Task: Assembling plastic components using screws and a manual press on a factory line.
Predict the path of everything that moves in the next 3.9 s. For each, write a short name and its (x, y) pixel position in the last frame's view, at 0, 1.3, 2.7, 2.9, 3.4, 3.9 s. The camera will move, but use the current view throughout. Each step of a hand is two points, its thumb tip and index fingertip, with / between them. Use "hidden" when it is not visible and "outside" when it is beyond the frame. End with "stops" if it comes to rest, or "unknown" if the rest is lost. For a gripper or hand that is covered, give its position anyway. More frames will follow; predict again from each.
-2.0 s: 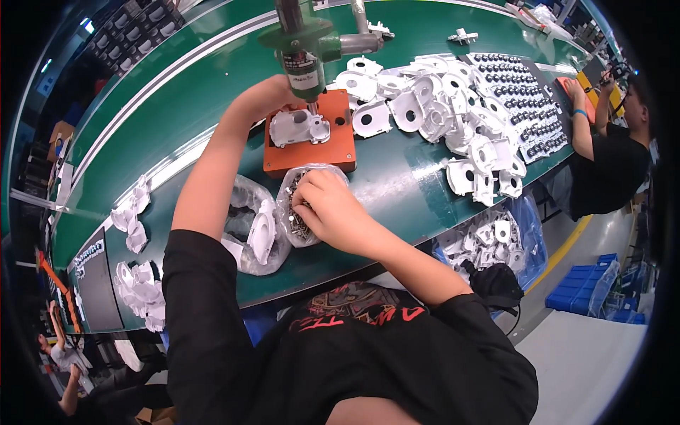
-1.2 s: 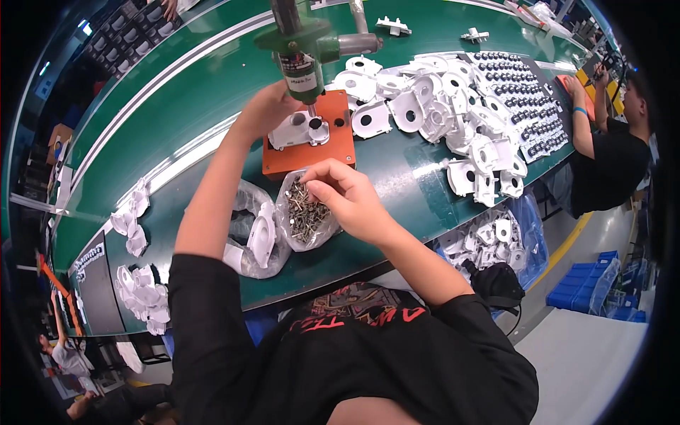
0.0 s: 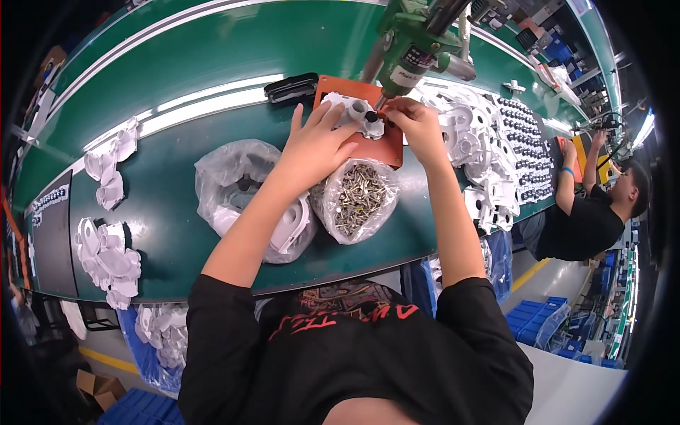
white plastic housing assembly: (352, 115) (351, 115) (314, 84) (206, 75) (265, 23) (265, 23)
white plastic housing with socket: hidden hidden hidden hidden (134, 262) (133, 247)
white plastic cover plate: hidden hidden hidden hidden (448, 124) (475, 116)
left hand: (351, 145)/(354, 126) (357, 143)/(359, 127) (325, 82)/(306, 71) (257, 85)/(233, 60) (122, 246)/(93, 243) (130, 236)/(116, 231)
right hand: (388, 112)/(384, 105) (494, 24)/(488, 18) (486, 90)/(482, 74) (449, 146)/(451, 124) (457, 141)/(450, 128) (483, 130)/(480, 120)

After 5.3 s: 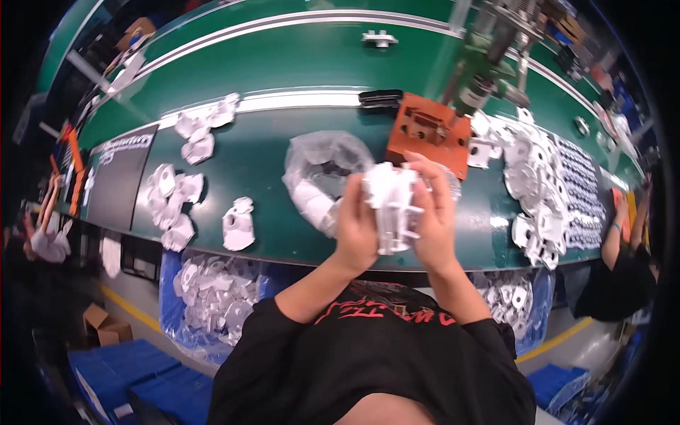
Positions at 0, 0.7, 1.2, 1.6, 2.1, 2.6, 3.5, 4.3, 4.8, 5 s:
white plastic housing with socket: (379, 204) (406, 209) (416, 176) (417, 119) (441, 133) (446, 134) (429, 131) stops
white plastic cover plate: (404, 208) (426, 204) (429, 173) (418, 128) hidden hidden hidden hidden hidden hidden
left hand: (367, 189)/(378, 177) (396, 192)/(398, 182) (406, 207)/(397, 196) (399, 134)/(397, 119) (426, 135)/(426, 130) (432, 143)/(439, 139) (341, 176)/(345, 167) (345, 174)/(340, 169) (340, 170)/(330, 171) (344, 178)/(331, 177)
right hand: (414, 184)/(406, 165) (431, 185)/(421, 166) (441, 177)/(433, 159) (417, 184)/(421, 177) (419, 186)/(422, 180) (423, 189)/(426, 179) (421, 191)/(423, 181) (421, 192)/(427, 187) (425, 185)/(428, 183) (427, 183)/(427, 178)

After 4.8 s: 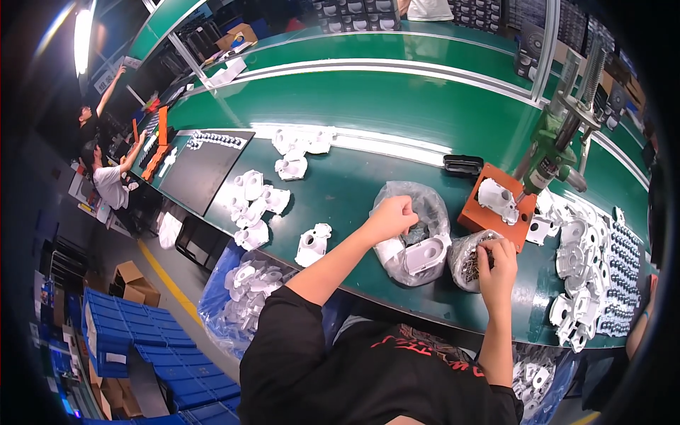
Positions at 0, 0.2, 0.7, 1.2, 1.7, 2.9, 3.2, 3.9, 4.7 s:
small black cap: hidden hidden hidden hidden hidden (506, 184) (509, 201) (507, 205) hidden
small metal screw: hidden hidden hidden hidden hidden (495, 246) (505, 246) (521, 216) hidden
left hand: (415, 221)/(406, 220) (415, 229)/(405, 226) (417, 234)/(414, 229) (414, 231)/(414, 229) (414, 236)/(404, 238) (502, 178)/(497, 179) (510, 193)/(506, 192) (505, 199)/(504, 193) (489, 219)/(496, 209)
right hand: (483, 250)/(486, 248) (485, 247)/(487, 244) (484, 249)/(486, 243) (491, 245)/(492, 240) (491, 248)/(493, 245) (495, 252)/(498, 247) (504, 252)/(508, 247) (524, 220)/(525, 218) (513, 204)/(515, 202)

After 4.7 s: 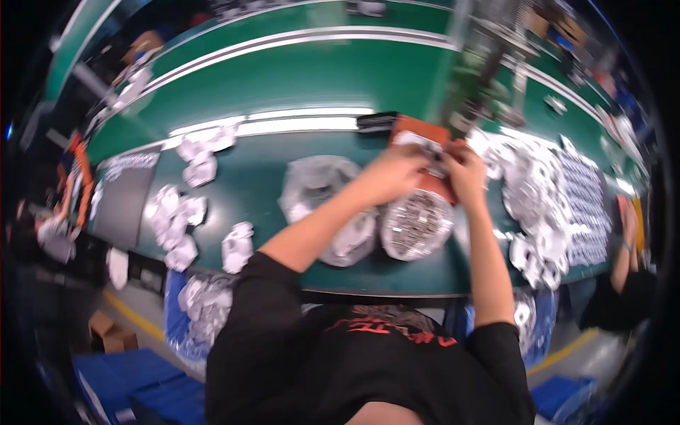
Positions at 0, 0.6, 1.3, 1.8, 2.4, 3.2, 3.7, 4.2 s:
press lever with red knob: (520, 83) (525, 72) (530, 61) (563, 90) (559, 160) (521, 100) stops
white plastic housing with socket: (423, 151) (425, 150) (428, 155) (430, 155) (434, 158) (355, 102) (438, 122) (438, 122)
white plastic housing with socket: (237, 248) (237, 248) (237, 248) (237, 248) (237, 248) (237, 248) (237, 248) (326, 223)
white plastic cover plate: hidden hidden hidden hidden hidden (543, 240) (544, 236) (508, 234)
left hand: (419, 177)/(425, 164) (430, 176)/(430, 173) (422, 177)/(426, 170) (423, 178)/(429, 169) (427, 160)/(426, 140) (344, 101)/(334, 85) (240, 230)/(222, 219) (321, 237)/(320, 213)
right hand: (444, 155)/(447, 152) (455, 170)/(450, 159) (535, 39)/(528, 34) unknown

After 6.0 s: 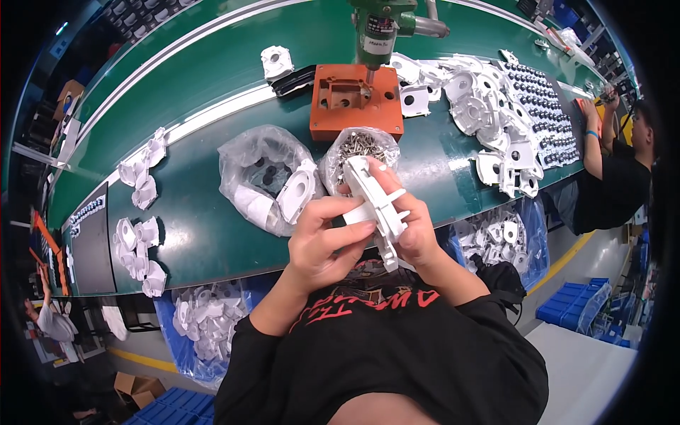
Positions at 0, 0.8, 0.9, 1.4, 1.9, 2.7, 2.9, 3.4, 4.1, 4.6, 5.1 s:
white plastic housing with socket: (367, 212) (366, 170) (334, 155) (361, 86) (354, 94) (362, 93) stops
white plastic cover plate: (382, 207) (364, 180) (326, 166) hidden hidden hidden hidden hidden hidden hidden hidden
small black cap: hidden hidden hidden hidden hidden hidden (277, 166) (323, 63) (363, 94) stops
small metal screw: hidden hidden hidden hidden hidden hidden hidden (357, 152) (407, 132) (389, 94) (369, 84)
left hand: (365, 229)/(368, 218) (347, 201)/(316, 169) (319, 181)/(299, 156) (346, 99)/(341, 96) (325, 109)/(324, 103) (261, 181)/(264, 165) (268, 166)/(273, 157) (317, 66)/(317, 57) (352, 82)/(356, 80) (372, 72)/(389, 63) (507, 184)/(508, 144)
right hand: (413, 234)/(358, 170) (384, 199)/(342, 161) (354, 216)/(339, 159) (342, 169)/(343, 153) (346, 166)/(343, 155) (352, 160)/(355, 153) (351, 160)/(353, 153) (365, 157)/(365, 150) (412, 137)/(413, 130) (393, 94)/(394, 91) (373, 85)/(377, 85)

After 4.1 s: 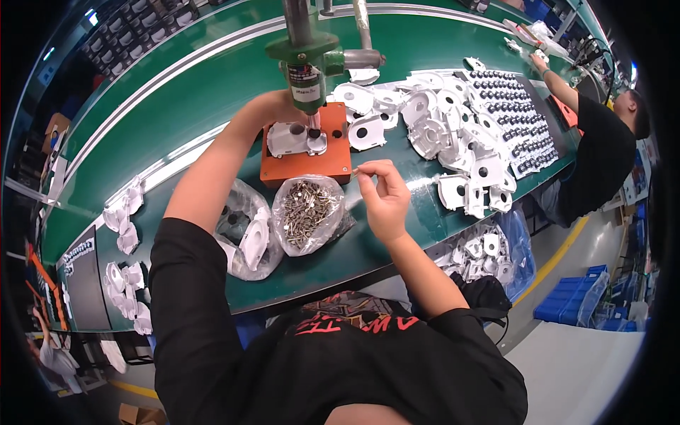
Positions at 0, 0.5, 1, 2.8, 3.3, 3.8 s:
small metal screw: (354, 171) (337, 131) (319, 122) stops
left hand: (305, 120)/(309, 117) (284, 135)/(301, 121) (428, 240)/(444, 183) unknown
right hand: (360, 175)/(359, 168) (341, 132)/(342, 128) (322, 123)/(328, 121) stops

